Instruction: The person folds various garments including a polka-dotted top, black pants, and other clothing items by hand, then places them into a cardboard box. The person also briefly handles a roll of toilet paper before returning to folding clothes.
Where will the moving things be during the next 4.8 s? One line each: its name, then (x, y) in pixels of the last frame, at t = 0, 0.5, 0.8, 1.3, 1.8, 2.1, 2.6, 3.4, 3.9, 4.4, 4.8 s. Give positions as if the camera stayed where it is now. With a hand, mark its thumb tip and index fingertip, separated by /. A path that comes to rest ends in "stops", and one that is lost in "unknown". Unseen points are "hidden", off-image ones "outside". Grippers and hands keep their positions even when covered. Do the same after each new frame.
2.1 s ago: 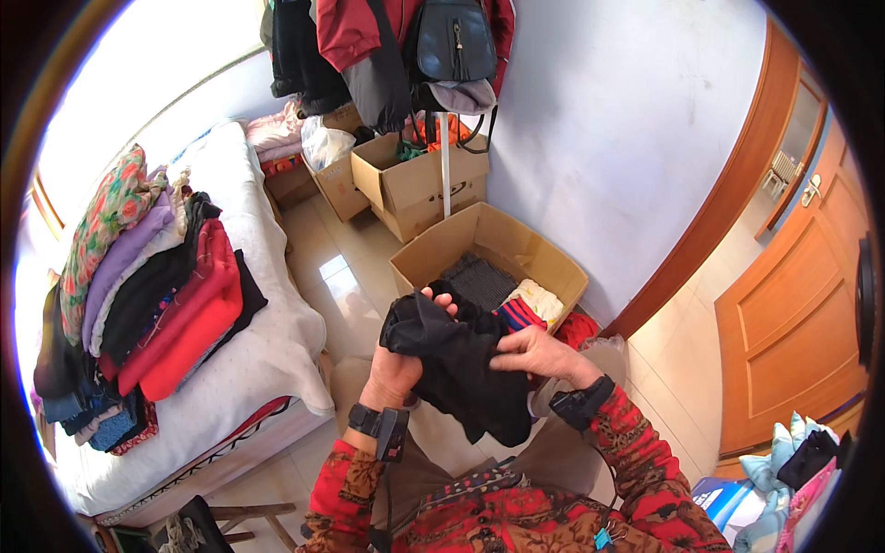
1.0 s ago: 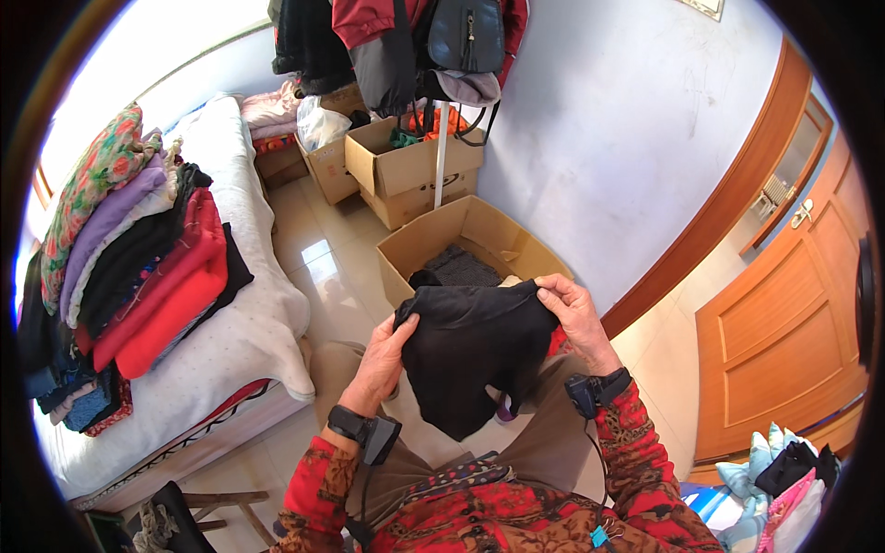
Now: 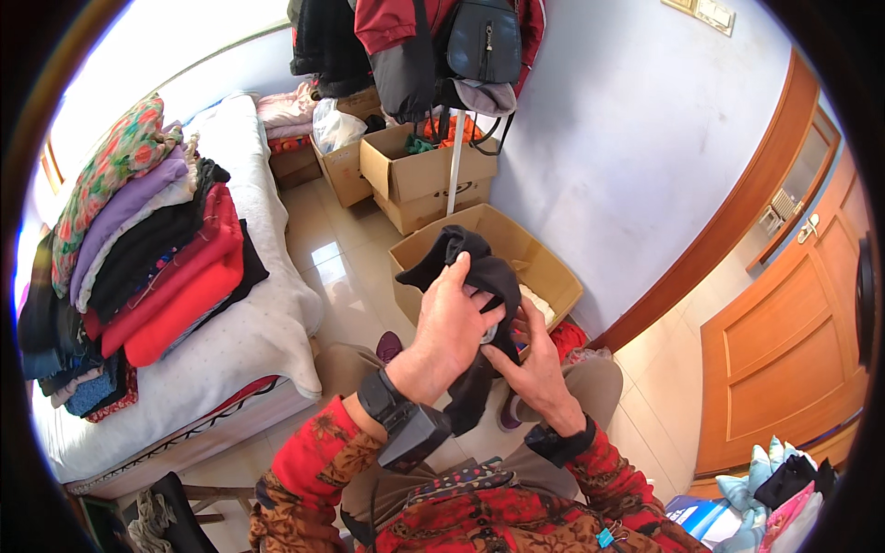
black pants with white label: (484, 311) (486, 342) (487, 364) (497, 387) (453, 384) (433, 364) (461, 347) (479, 345) (482, 368) (482, 390) (481, 392)
left hand: (463, 253)/(484, 256) (458, 249)/(468, 251) (446, 265)/(431, 253) (507, 354)/(502, 324) (494, 331)/(484, 337) (486, 293)/(482, 304) (436, 274)/(431, 278) (438, 290)/(413, 312) (477, 315)/(475, 343) (506, 349)/(504, 340) (505, 364)/(516, 353)
right hand: (489, 348)/(515, 300) (518, 332)/(508, 316) (501, 352)/(501, 316) (506, 335)/(499, 332) (500, 356)/(506, 353) (461, 391)/(468, 362) (521, 332)/(517, 319) (551, 296)/(549, 301) (498, 335)/(503, 331) (513, 347)/(496, 330) (511, 366)/(518, 320)

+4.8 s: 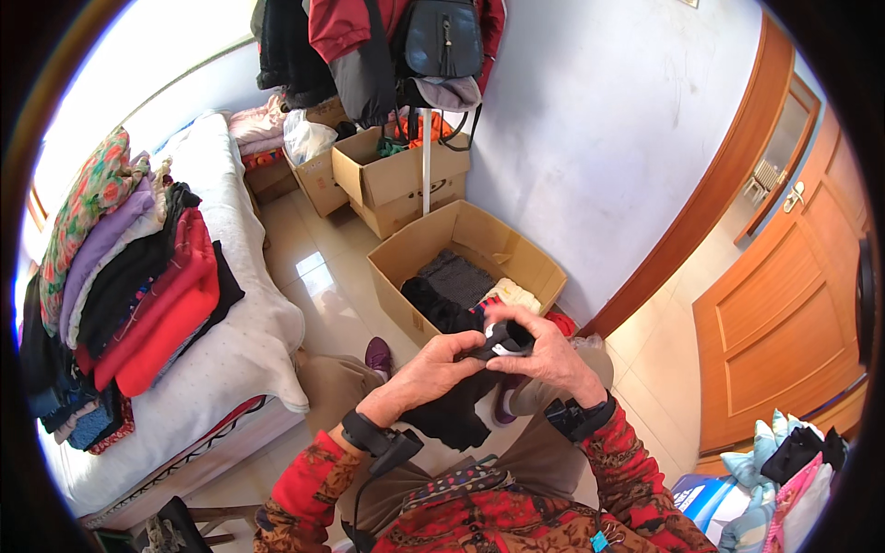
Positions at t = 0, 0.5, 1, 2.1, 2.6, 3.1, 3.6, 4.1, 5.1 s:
black pants with white label: (463, 394) (497, 387) (503, 375) (487, 367) (483, 333) (498, 293) (501, 255) (513, 291) (511, 296)
left hand: (485, 364)/(496, 351) (447, 390)/(441, 383) (448, 392)/(443, 385) (417, 314)/(413, 310) (434, 308)/(407, 298) (417, 243)/(402, 236) (377, 218)/(386, 209) (458, 237)/(469, 222) (427, 286)/(441, 290)
right hand: (491, 365)/(494, 317) (530, 338)/(535, 323) (549, 337)/(556, 326) (575, 317)/(579, 308) (581, 269)/(581, 261) (589, 207)/(587, 206) (585, 173)/(575, 173) (565, 171)/(544, 172) (562, 189)/(544, 194)

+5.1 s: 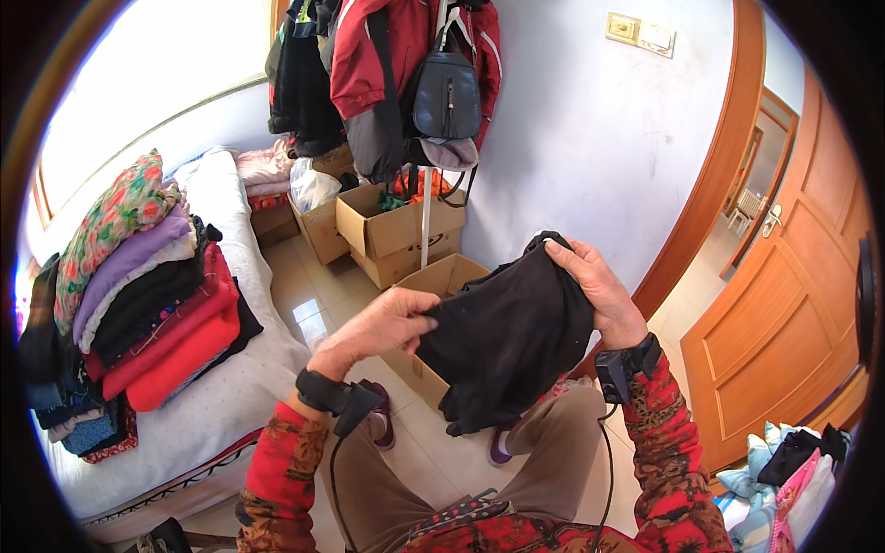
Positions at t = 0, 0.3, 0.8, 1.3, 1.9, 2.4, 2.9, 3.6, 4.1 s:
black pants with white label: (509, 335) (500, 342) (491, 345) (485, 360) (474, 396) (481, 387) (468, 400) (478, 424) (476, 453)
left hand: (436, 328)/(448, 331) (442, 302)/(458, 303) (449, 311)/(466, 302) (437, 319)/(470, 327) (422, 340)/(456, 346) (422, 366)/(452, 372) (437, 383)/(446, 378) (463, 406)/(473, 405) (478, 425)/(457, 436)
right hand: (551, 243)/(535, 248) (551, 240)/(534, 243) (524, 248)/(510, 256) (537, 273)/(513, 285) (515, 387)/(496, 362) (508, 359)/(494, 350) (510, 381)/(494, 377) (494, 416)/(495, 360) (481, 448)/(476, 418)

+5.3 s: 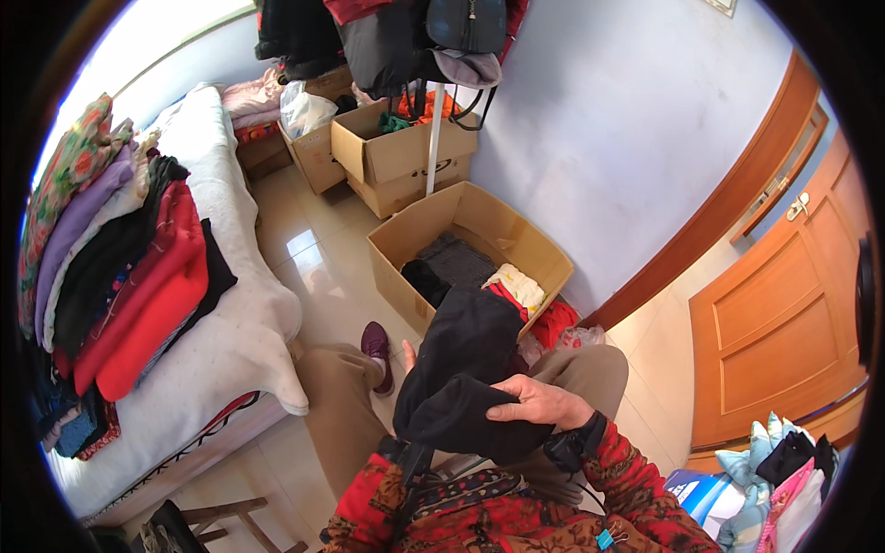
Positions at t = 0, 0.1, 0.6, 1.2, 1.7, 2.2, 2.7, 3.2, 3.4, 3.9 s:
black pants with white label: (467, 380) (464, 384) (481, 393) (466, 407) (472, 381) (470, 381) (487, 388) (497, 376) (495, 390) (482, 389)
left hand: (409, 341)/(455, 338) (411, 342)/(460, 341) (457, 369)/(478, 354) unknown
right hand: (489, 412)/(465, 406) (493, 412)/(467, 406) (499, 362)/(473, 360) (459, 386)/(439, 383) (508, 335)/(514, 326) (517, 343)/(499, 342) (512, 370)/(512, 347) (559, 314)/(547, 294) (549, 337)/(504, 357) (566, 352)/(526, 344)

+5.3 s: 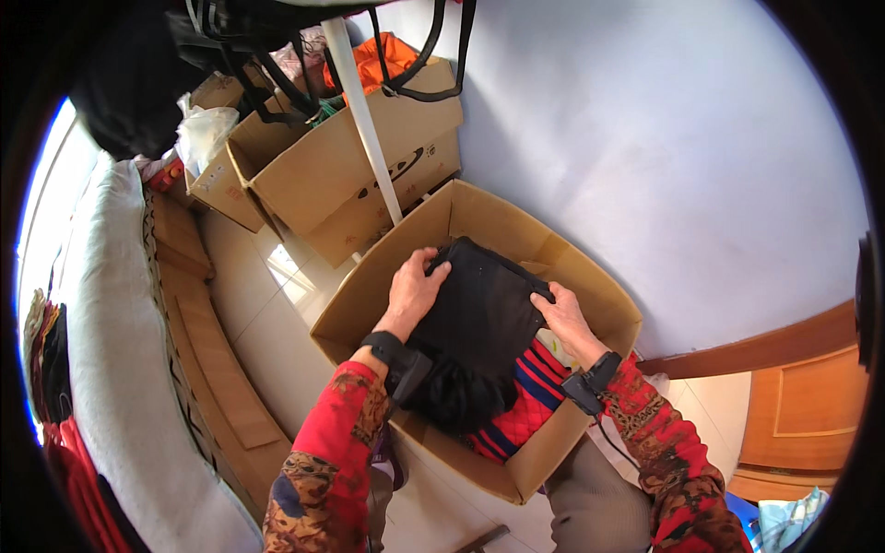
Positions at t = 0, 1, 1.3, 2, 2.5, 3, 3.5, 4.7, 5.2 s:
black pants with white label: (480, 307) (461, 301) (461, 302) (464, 300) (459, 303) (466, 301) (464, 301) (468, 299) (471, 300)
left hand: (445, 266)/(429, 250) (435, 306)/(418, 321) (437, 299)/(433, 313) (446, 311)/(441, 312) (437, 315)/(435, 318) (446, 299)/(431, 304) (444, 301)/(430, 309) (471, 344)/(463, 363) (492, 322)/(494, 307)
right hand: (533, 296)/(534, 295) (597, 355)/(599, 347) stops

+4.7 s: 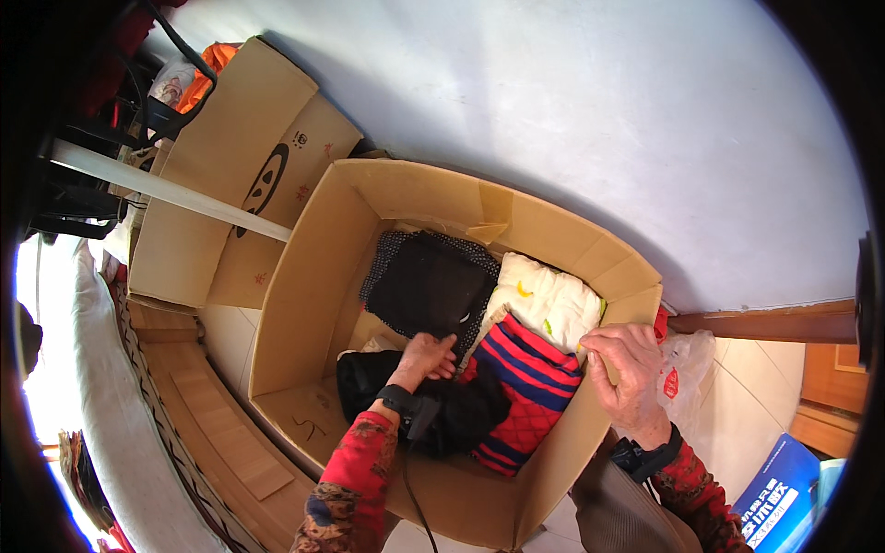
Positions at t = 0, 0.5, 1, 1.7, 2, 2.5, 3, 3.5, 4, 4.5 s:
black leggings: (467, 408) (467, 408) (460, 410) outside hidden hidden outside hidden outside hidden
left hand: (454, 335)/(450, 359) (474, 301)/(473, 280) (451, 419)/(446, 378) (364, 504)/(381, 488) unknown
right hand: (593, 352)/(593, 343) (596, 350)/(592, 342) (597, 347)/(595, 340) (580, 342)/(583, 338) (550, 503)/(532, 452) outside outside outside outside outside

